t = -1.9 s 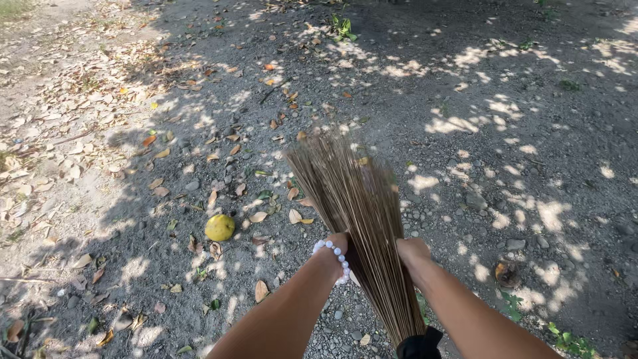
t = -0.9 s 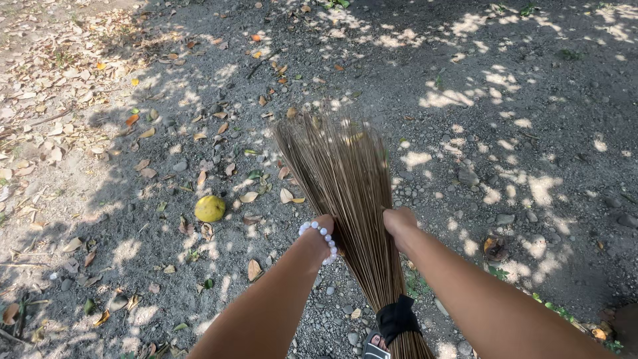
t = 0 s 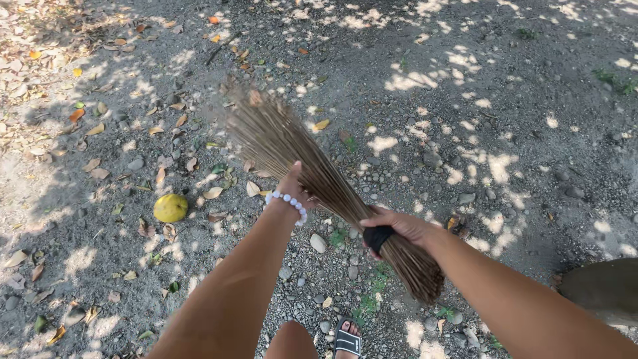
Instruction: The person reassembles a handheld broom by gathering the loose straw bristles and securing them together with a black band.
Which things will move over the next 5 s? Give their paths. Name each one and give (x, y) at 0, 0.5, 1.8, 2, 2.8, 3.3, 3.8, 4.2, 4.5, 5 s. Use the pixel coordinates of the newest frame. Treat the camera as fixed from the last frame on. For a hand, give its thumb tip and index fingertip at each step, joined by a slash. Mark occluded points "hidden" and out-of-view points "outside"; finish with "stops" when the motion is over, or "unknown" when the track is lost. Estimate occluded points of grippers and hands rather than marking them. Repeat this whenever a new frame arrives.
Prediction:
brown straw broom with black band: (337, 195) (416, 212) (302, 125) (321, 138) (300, 117) (345, 144) (332, 75) (354, 122) (322, 76) (364, 87)
left hand: (297, 164)/(308, 170) (330, 189)/(336, 201) (318, 124)/(319, 139) (332, 139)/(335, 149) (328, 124)/(331, 135) (352, 148)/(352, 156) (352, 87)/(327, 90) (358, 122)/(357, 130) (341, 82)/(337, 94) (362, 91)/(363, 103)
right hand: (365, 226)/(358, 217) (393, 205)/(386, 212) (311, 127)/(302, 140) (316, 134)/(311, 144) (309, 106)/(291, 115) (330, 122)/(322, 124) (351, 67)/(339, 76) (350, 100)/(341, 106) (344, 61)/(331, 67) (351, 64)/(343, 67)

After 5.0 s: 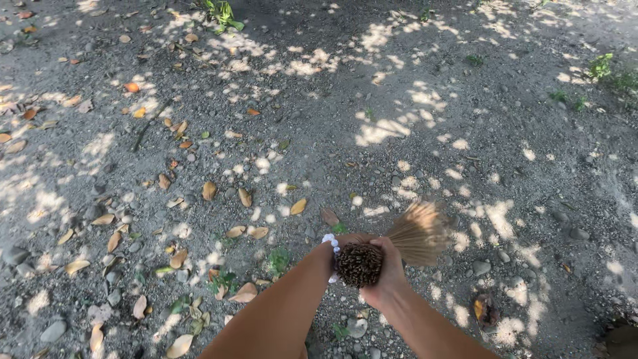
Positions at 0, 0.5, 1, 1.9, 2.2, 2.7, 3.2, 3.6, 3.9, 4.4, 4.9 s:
brown straw broom with black band: (387, 247) (267, 169) (310, 201) (286, 198) (270, 155) (331, 172) (367, 133) (366, 138) (325, 105) (282, 142) (318, 99)
left hand: (376, 238)/(375, 242) (298, 172)/(273, 182) (319, 199)/(320, 205) (302, 196)/(304, 202) (290, 152)/(291, 167) (335, 168)/(338, 176) (379, 131)/(383, 138) (363, 135)/(364, 143) (353, 103)/(352, 112) (291, 139)/(291, 152) (325, 96)/(330, 116)
right hand: (372, 243)/(359, 242) (294, 168)/(279, 177) (294, 188)/(286, 188) (276, 178)/(262, 183) (284, 146)/(270, 156) (327, 151)/(311, 156) (383, 119)/(368, 130) (371, 114)/(354, 118) (354, 90)/(339, 98) (281, 114)/(268, 122) (326, 83)/(318, 92)

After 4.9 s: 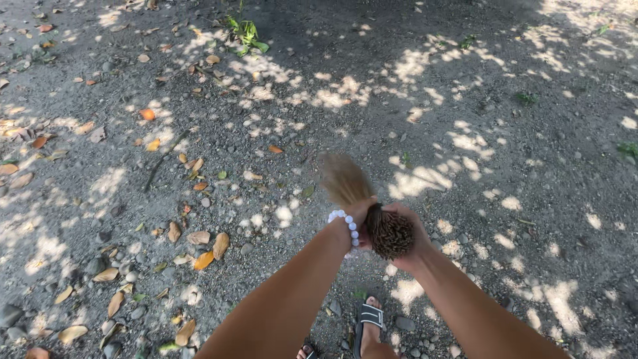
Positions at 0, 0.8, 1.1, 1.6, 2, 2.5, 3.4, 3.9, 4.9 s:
brown straw broom with black band: (369, 209) (376, 172) (463, 140) (421, 151) (390, 129) (302, 140) (288, 118) (233, 132) (255, 141)
left hand: (376, 199)/(378, 217) (372, 156)/(369, 171) (407, 153)/(408, 167) (386, 166)/(391, 177) (384, 130)/(390, 142) (283, 158)/(289, 175) (262, 147)/(274, 162) (213, 136)/(232, 135) (237, 134)/(249, 140)
right hand: (388, 208)/(374, 213) (423, 157)/(407, 164) (471, 136)/(459, 147) (433, 147)/(424, 155) (420, 118)/(406, 129) (306, 129)/(302, 140) (288, 111)/(288, 120) (254, 108)/(251, 132) (258, 119)/(265, 140)

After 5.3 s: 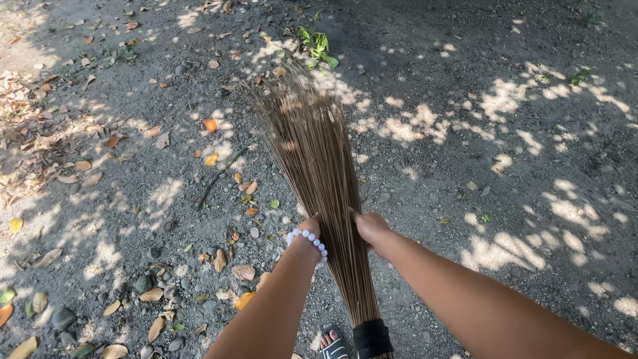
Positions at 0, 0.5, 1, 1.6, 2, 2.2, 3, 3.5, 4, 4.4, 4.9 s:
brown straw broom with black band: (337, 229) (348, 245) (326, 238) (425, 227) (337, 239) (290, 249) (437, 155) (338, 185) (424, 122) (338, 148) (324, 128)
left hand: (317, 213)/(329, 226) (280, 217)/(290, 225) (274, 207)/(285, 212) (313, 211)/(317, 218) (281, 246)/(291, 250) (268, 236)/(274, 250) (342, 203)/(346, 210) (323, 183)/(316, 202) (364, 154)/(369, 167) (310, 156)/(313, 167) (315, 132)/(313, 144)
right hand: (350, 209)/(348, 230) (375, 201)/(368, 209) (337, 223)/(343, 247) (422, 228)/(416, 232) (328, 231)/(331, 242) (292, 238)/(288, 252) (423, 147)/(424, 155) (365, 162)/(356, 177) (417, 118)/(414, 130) (336, 143)/(338, 154) (334, 115)/(336, 130)

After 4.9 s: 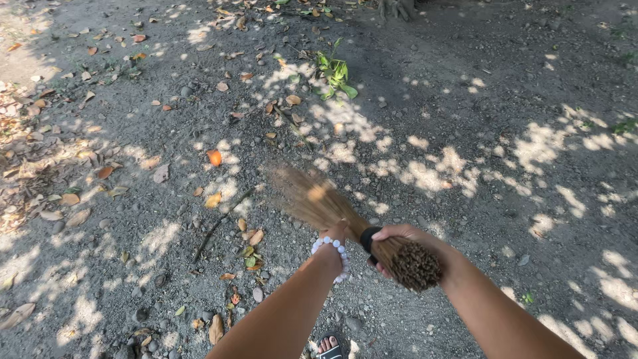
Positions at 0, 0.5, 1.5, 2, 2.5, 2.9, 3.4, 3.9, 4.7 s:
brown straw broom with black band: (357, 229) (378, 245) (350, 233) (347, 219) (351, 232) (360, 240) (300, 317) (318, 310) outside
left hand: (342, 223)/(338, 233) (326, 231)/(324, 248) (296, 243)/(307, 256) (349, 207)/(358, 219) (338, 216)/(348, 225) (344, 239)/(354, 238) (293, 303)/(301, 328) (291, 300)/(300, 284) outside
right hand: (380, 238)/(376, 244) (369, 238)/(369, 247) (339, 238)/(342, 247) (353, 215)/(347, 227) (364, 210)/(357, 222) (358, 241)/(352, 258) (314, 297)/(320, 313) (315, 309)/(324, 312) outside

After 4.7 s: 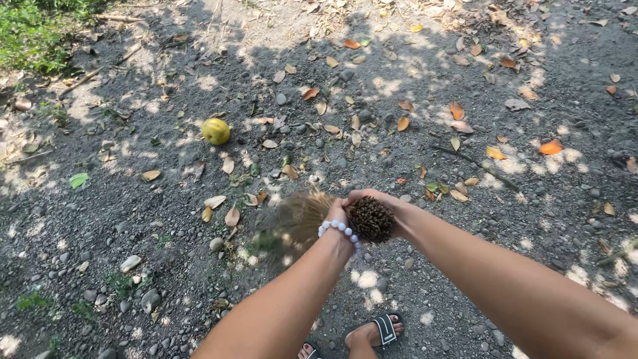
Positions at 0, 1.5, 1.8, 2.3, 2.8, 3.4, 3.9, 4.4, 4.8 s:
brown straw broom with black band: (342, 219) (258, 223) (298, 169) (270, 186) (240, 153) (175, 170) (120, 162) (176, 134) (163, 150)
left hand: (351, 195)/(360, 205) (261, 199)/(268, 203) (291, 164)/(297, 166) (274, 171)/(284, 175) (235, 161)/(243, 160) (176, 165)/(184, 166) (130, 156)/(141, 157) (178, 141)/(182, 141) (162, 136)/(170, 141)
right hand: (345, 200)/(343, 212) (256, 205)/(256, 215) (286, 162)/(282, 170) (272, 165)/(273, 178) (226, 148)/(217, 166) (153, 155)/(141, 170) (109, 140)/(105, 155) (135, 123)/(135, 131) (151, 128)/(133, 137)

